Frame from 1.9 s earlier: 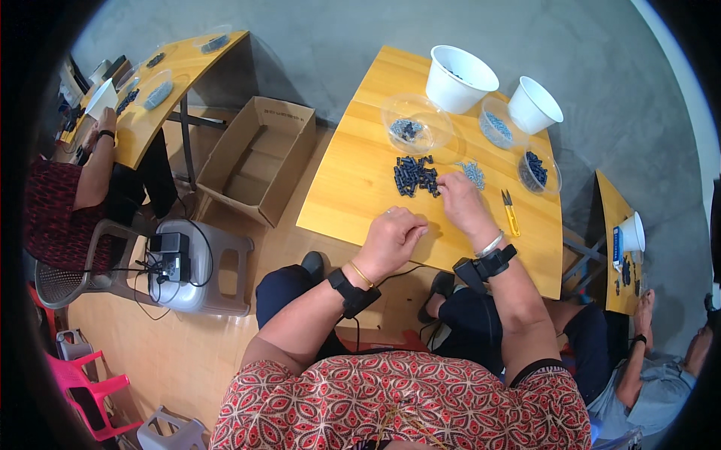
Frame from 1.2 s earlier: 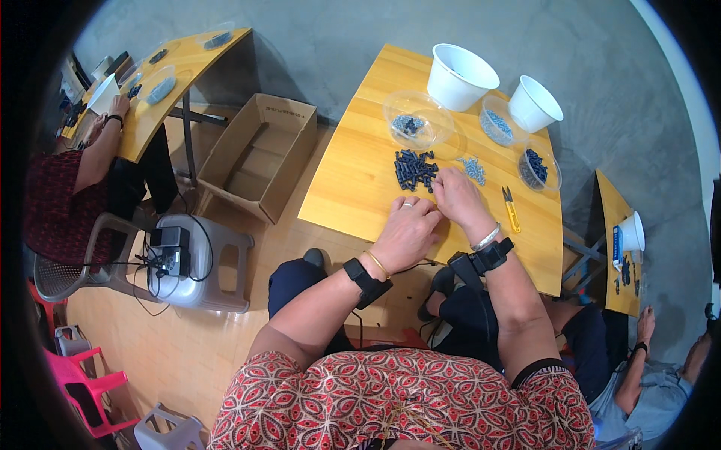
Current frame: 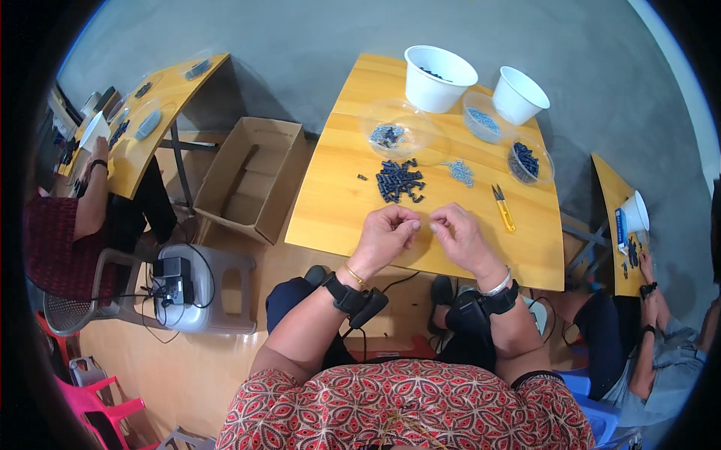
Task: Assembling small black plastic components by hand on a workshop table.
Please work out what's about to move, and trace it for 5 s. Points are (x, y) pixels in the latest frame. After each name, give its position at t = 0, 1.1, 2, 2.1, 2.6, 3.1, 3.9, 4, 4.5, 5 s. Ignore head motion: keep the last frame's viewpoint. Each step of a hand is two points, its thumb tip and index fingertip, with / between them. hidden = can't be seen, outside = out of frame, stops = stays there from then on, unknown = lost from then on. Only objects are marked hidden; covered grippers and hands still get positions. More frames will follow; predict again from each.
black plastic tube part: (418, 223) (421, 220) (422, 221) (422, 221) (419, 218) (413, 214) (412, 217) (410, 218) (405, 210) (406, 216)
tiny metal spring: hidden hidden hidden hidden (436, 196) (427, 213) (415, 218) (414, 219) hidden hidden
left hand: (415, 223)/(417, 222) (417, 224)/(421, 221) (417, 225)/(421, 220) (418, 226)/(422, 219) (415, 223)/(420, 217) (404, 214)/(414, 217) (404, 218)/(409, 222) (403, 217)/(407, 223) (396, 211)/(403, 216) (400, 216)/(405, 221)
right hand: (433, 232)/(435, 225) (473, 200)/(472, 196) (437, 202)/(438, 194) (436, 201)/(438, 194) (438, 199)/(438, 197) (431, 215)/(431, 213) (420, 218)/(420, 216) (417, 220)/(419, 218) (407, 230)/(412, 196) (393, 250)/(408, 202)

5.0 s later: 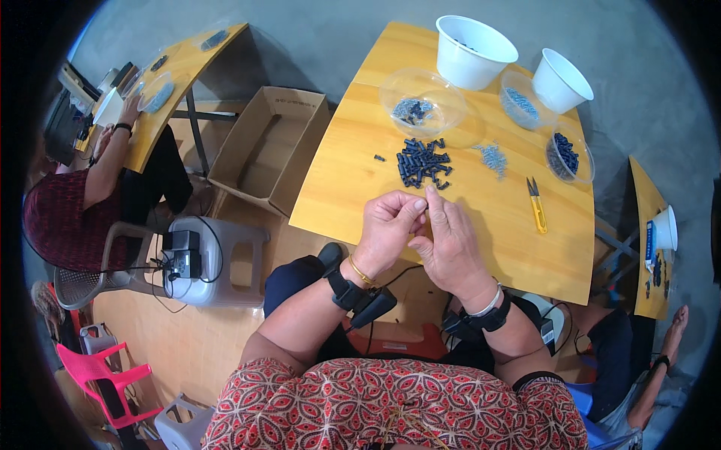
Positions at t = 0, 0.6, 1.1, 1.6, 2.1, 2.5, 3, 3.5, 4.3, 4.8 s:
black plastic tube part: (427, 204) (440, 217) (431, 208) (427, 202) (429, 204) (430, 207) (435, 213) (434, 211) (446, 216) (456, 223)
small black plastic insert: hidden hidden hidden (454, 188) (440, 210) (437, 210) hidden hidden hidden hidden
left hand: (420, 203)/(425, 209) (434, 213)/(437, 218) (422, 202)/(429, 205) (416, 198)/(425, 199) (419, 200)/(427, 201) (419, 203)/(428, 201) (425, 210)/(431, 207) (422, 208)/(429, 204) (444, 224)/(445, 217) (447, 228)/(446, 226)
right hand: (408, 242)/(430, 189) (442, 225)/(447, 220) (459, 195)/(458, 185) (459, 198)/(460, 194) (445, 216)/(447, 211) (441, 215)/(443, 213) (439, 219)/(443, 220) (448, 215)/(450, 210) (453, 224)/(454, 223) (458, 237)/(458, 235)

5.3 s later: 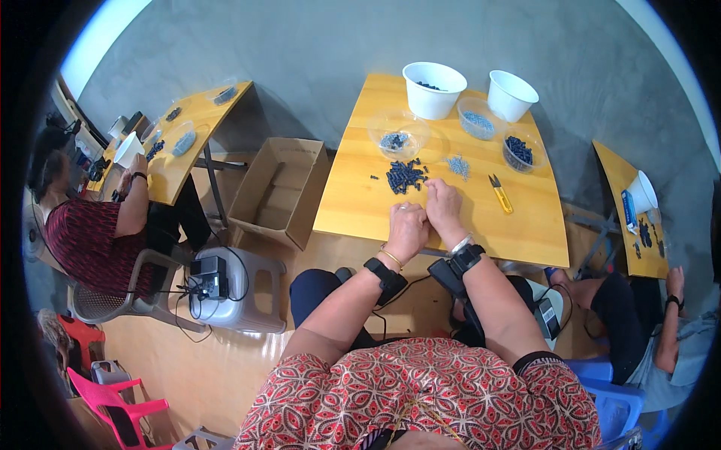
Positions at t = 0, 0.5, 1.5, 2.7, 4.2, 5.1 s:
black plastic tube part: hidden hidden (441, 223) (451, 244) hidden hidden
black plastic tube part: hidden hidden hidden hidden (419, 176) (412, 222)
left hand: (424, 223)/(424, 225) (421, 223)/(421, 227) (439, 228)/(441, 237) (438, 249)/(440, 251) (411, 226)/(413, 226) (406, 225)/(412, 221)
right hand: (429, 188)/(426, 187) (431, 194)/(426, 192) (452, 237)/(454, 230) (453, 250)/(453, 241) (421, 181)/(424, 178) (474, 182)/(473, 179)

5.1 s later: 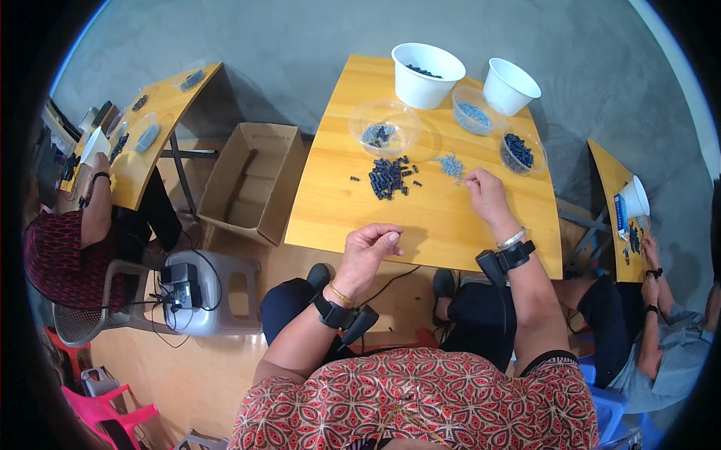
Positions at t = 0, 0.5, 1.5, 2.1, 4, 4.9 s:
black plastic tube part: (400, 234) (400, 234) (459, 329) (457, 313) (398, 256) (431, 293)
small black plastic insert: hidden hidden hidden hidden (429, 221) (440, 295)
tiny metal spring: hidden (456, 186) (480, 321) (463, 327) hidden hidden
left hand: (393, 238)/(399, 233) (395, 236)/(401, 229) (443, 331)/(457, 328) (444, 315)/(451, 315) (386, 258)/(394, 262) (418, 296)/(426, 292)
right hand: (469, 184)/(468, 180) (457, 190)/(458, 188) (484, 326)/(487, 321) (474, 324)/(472, 328) (432, 224)/(430, 221) (444, 297)/(445, 292)

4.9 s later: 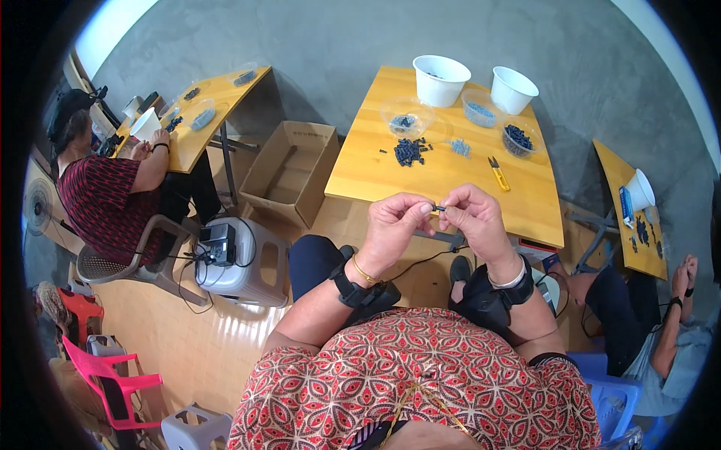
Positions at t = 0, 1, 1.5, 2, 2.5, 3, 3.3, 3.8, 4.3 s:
black plastic tube part: (435, 208) (436, 211) (438, 201) (441, 201) hidden hidden hidden (443, 185) (451, 201)
left hand: (424, 208)/(431, 209) (425, 206)/(429, 214) (435, 201)/(437, 199) (437, 205)/(436, 203) (430, 206)/(431, 208) (431, 205)/(431, 208) (431, 205)/(431, 207) (442, 190)/(442, 199) (441, 210)/(443, 207)
right hand: (444, 210)/(445, 207) (444, 214)/(442, 207) (441, 206)/(441, 203) (447, 203)/(446, 200) (438, 179)/(434, 177) (436, 181)/(435, 184) (437, 177)/(435, 177) (452, 197)/(453, 189) (458, 205)/(456, 200)

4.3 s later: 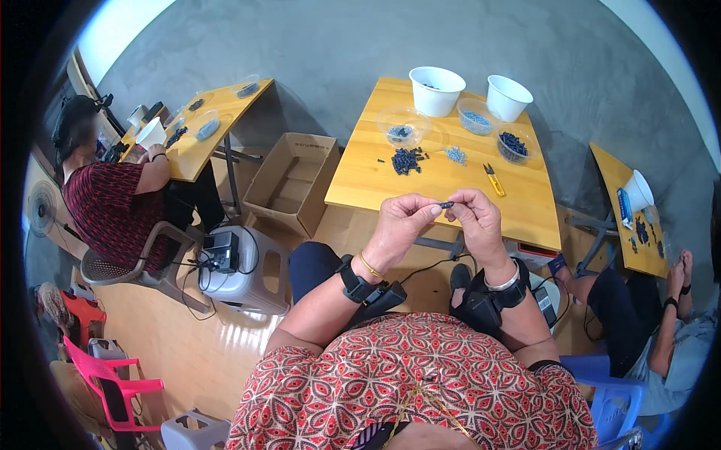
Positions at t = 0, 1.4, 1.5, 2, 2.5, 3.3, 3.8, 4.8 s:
black plastic tube part: hidden (421, 160) (422, 162) (410, 197) stops
left hand: (435, 213)/(437, 211) (411, 202)/(415, 205) stops
right hand: (452, 208)/(450, 203) (426, 163)/(425, 160) (426, 167)/(425, 163) (412, 199)/(411, 195) (470, 176)/(467, 172) (440, 181)/(441, 178) (429, 176)/(427, 172) (432, 175)/(428, 169)

